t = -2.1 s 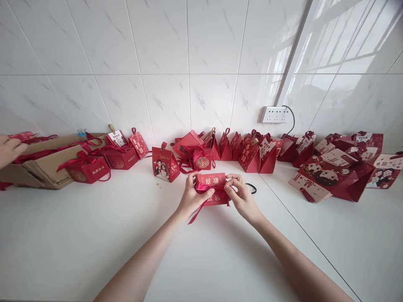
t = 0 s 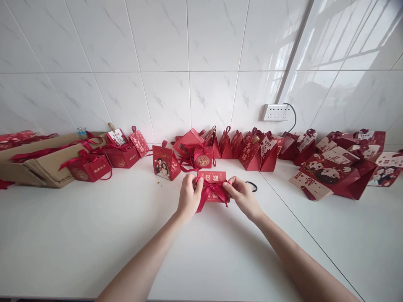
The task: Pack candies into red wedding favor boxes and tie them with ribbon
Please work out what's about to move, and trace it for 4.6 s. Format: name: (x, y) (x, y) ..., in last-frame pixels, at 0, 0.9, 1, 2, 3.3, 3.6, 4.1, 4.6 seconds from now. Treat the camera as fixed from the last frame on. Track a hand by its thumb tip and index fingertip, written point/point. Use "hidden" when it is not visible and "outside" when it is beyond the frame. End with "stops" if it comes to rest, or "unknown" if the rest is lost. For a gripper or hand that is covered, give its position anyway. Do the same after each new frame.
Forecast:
red favor box with white double-happiness panel: (212, 187) (214, 187) (214, 186) (213, 185) (217, 181) (217, 181) (221, 189) (327, 228)
left hand: (200, 178)/(197, 185) (199, 179)/(197, 187) (199, 179)/(197, 188) (200, 178)/(198, 183) (221, 199)/(220, 200) (218, 197)/(217, 199) (184, 173)/(185, 179) (198, 179)/(197, 182)
right hand: (224, 181)/(230, 189) (228, 179)/(233, 189) (229, 179)/(233, 189) (217, 199)/(228, 168) (216, 199)/(234, 172) (217, 196)/(234, 172) (241, 178)/(229, 180) (347, 227)/(311, 219)

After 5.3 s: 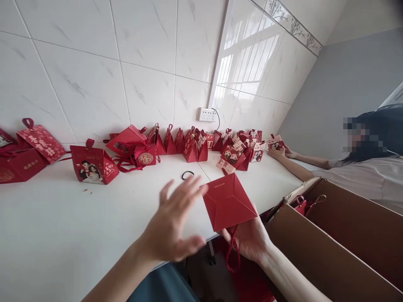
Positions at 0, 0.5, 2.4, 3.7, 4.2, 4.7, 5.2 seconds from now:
red favor box with white double-happiness panel: (229, 202) (367, 199) outside hidden hidden hidden hidden
left hand: (205, 236)/(208, 187) (207, 212)/(211, 208) unknown
right hand: (239, 196)/(225, 201) outside/(392, 192) outside/(392, 293) unknown

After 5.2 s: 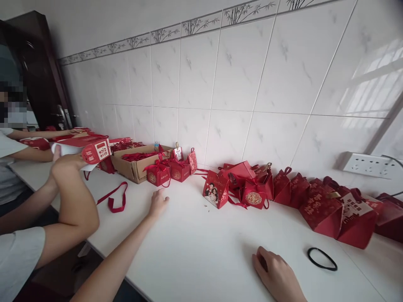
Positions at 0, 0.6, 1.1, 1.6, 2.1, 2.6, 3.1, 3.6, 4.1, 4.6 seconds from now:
red favor box with gold round emblem and ribbon bow: (158, 174) (159, 172) (198, 222) (298, 262) (264, 234) (265, 236) (268, 240) (274, 247) (280, 252) (281, 253)
left hand: (169, 197)/(169, 189) (171, 192)/(163, 190) (219, 280)/(217, 251) outside (248, 222)/(246, 206) (246, 211)/(246, 215) (249, 214)/(248, 220) (248, 214)/(253, 224) (257, 222)/(258, 225) (260, 226)/(259, 223)

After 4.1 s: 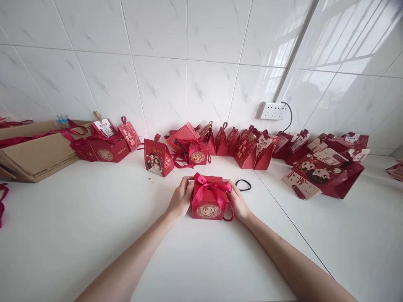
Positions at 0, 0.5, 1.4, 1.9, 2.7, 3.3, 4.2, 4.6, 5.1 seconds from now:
red favor box with gold round emblem and ribbon bow: (209, 198) (209, 199) (208, 192) (206, 193) (203, 198) (204, 197) (209, 203) (198, 194) (203, 203)
red wrapped candy with white label: hidden hidden hidden (21, 153) (21, 153) (21, 153) (233, 187) outside outside
left hand: (193, 180)/(197, 182) (194, 183)/(197, 180) (198, 190)/(192, 176) (201, 192)/(197, 175) (202, 196)/(197, 176) (84, 173)/(107, 163) (212, 191)/(216, 182) (256, 298)/(268, 285) outside
right hand: (223, 183)/(221, 187) (224, 186)/(222, 183) (223, 191)/(220, 179) (225, 189)/(225, 194) (221, 193)/(218, 187) (220, 190)/(217, 191) (218, 190)/(216, 192) (210, 197)/(211, 193) outside

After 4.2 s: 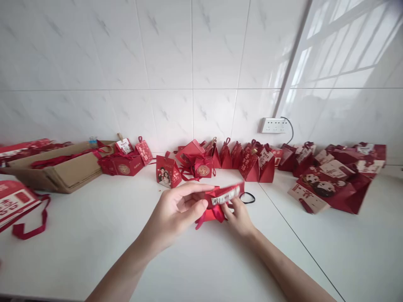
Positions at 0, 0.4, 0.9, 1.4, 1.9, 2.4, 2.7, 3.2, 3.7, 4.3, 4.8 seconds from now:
red favor box with gold round emblem and ribbon bow: (211, 211) (202, 203) (206, 211) stops
red wrapped candy with white label: (225, 195) outside outside outside (219, 181) (220, 199) (220, 199) (219, 202) (215, 205) (216, 206) (167, 176)
left hand: (209, 198)/(212, 192) outside/(271, 297) outside outside (208, 183)/(207, 192) (208, 199)/(208, 206) (208, 199)/(207, 207) (212, 206)/(212, 215) (215, 205)/(215, 216) (215, 205)/(221, 220) (165, 181)/(166, 192)
right hand: (222, 201)/(220, 203) (215, 207)/(215, 204) outside outside (227, 184)/(227, 194) (232, 205)/(226, 211) (231, 206)/(227, 214) (229, 208)/(228, 219) (225, 208)/(228, 222) (226, 209)/(226, 221) (224, 205)/(224, 217)

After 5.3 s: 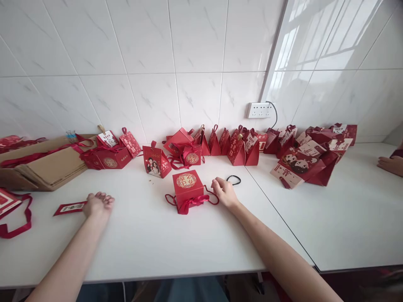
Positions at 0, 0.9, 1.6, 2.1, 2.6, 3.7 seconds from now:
red favor box with gold round emblem and ribbon bow: (188, 190) (192, 185) (193, 199) stops
right hand: (213, 180)/(214, 189) (201, 194)/(209, 195) (205, 181)/(215, 195) (208, 180)/(218, 189) stops

